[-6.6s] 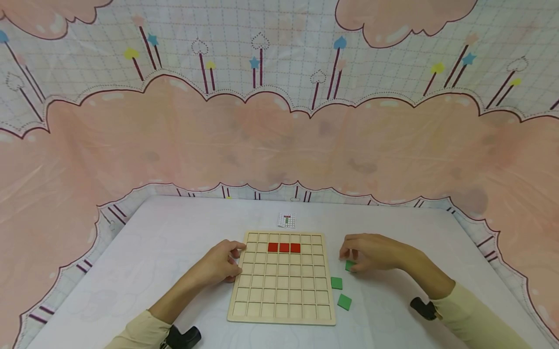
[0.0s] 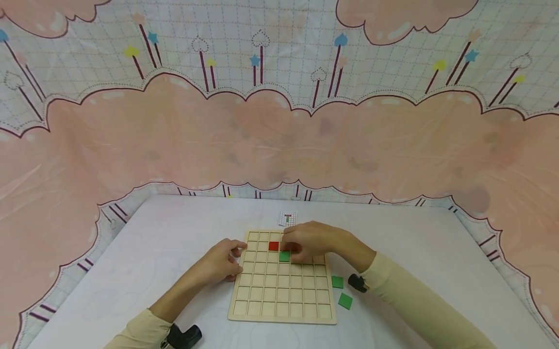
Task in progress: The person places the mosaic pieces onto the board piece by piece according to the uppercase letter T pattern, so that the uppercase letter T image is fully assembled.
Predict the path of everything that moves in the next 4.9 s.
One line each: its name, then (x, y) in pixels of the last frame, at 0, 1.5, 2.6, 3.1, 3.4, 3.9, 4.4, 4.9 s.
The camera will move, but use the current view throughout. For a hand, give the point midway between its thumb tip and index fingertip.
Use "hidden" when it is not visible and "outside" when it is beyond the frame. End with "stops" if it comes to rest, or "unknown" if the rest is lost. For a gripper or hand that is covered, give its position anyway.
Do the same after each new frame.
right hand: (280, 256) (314, 257) (329, 272) (332, 277) stops

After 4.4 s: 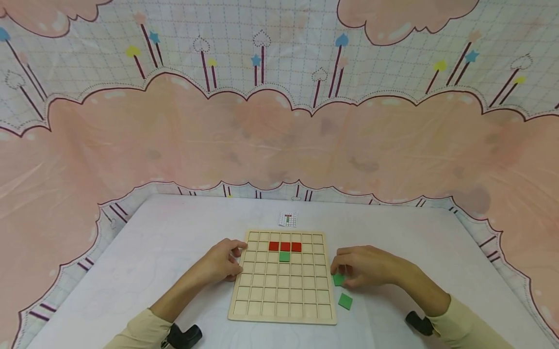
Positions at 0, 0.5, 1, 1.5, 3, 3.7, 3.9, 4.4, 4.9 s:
green square tile: (338, 279) (339, 277) (340, 277) (340, 276) (327, 264) (316, 261) (313, 261) (305, 261) (297, 262)
right hand: (332, 280) (332, 278) (334, 279) (335, 278) (322, 265) (310, 265) (306, 264) (298, 264) (290, 265)

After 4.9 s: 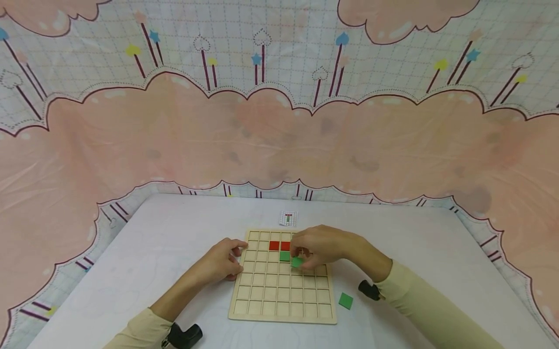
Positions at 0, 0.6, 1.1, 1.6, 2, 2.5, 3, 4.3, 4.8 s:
green square tile: (297, 262) (292, 264) (288, 265) stops
right hand: (290, 264) (286, 267) (283, 267) (279, 268) (278, 268) (282, 266) (294, 267) (325, 276) (333, 282)

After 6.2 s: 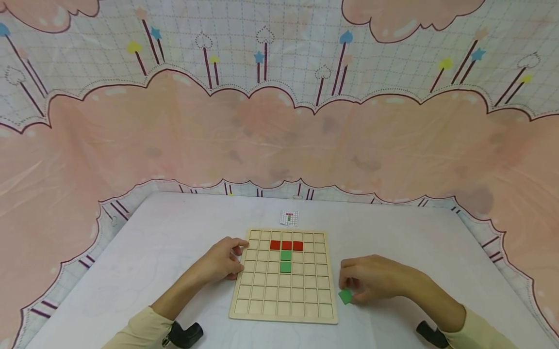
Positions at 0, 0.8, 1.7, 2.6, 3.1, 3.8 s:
green square tile: (345, 296) (346, 293) (345, 288) (331, 279) (317, 277) hidden
right hand: (341, 297) (339, 294) (340, 291) (325, 280) (311, 278) unknown

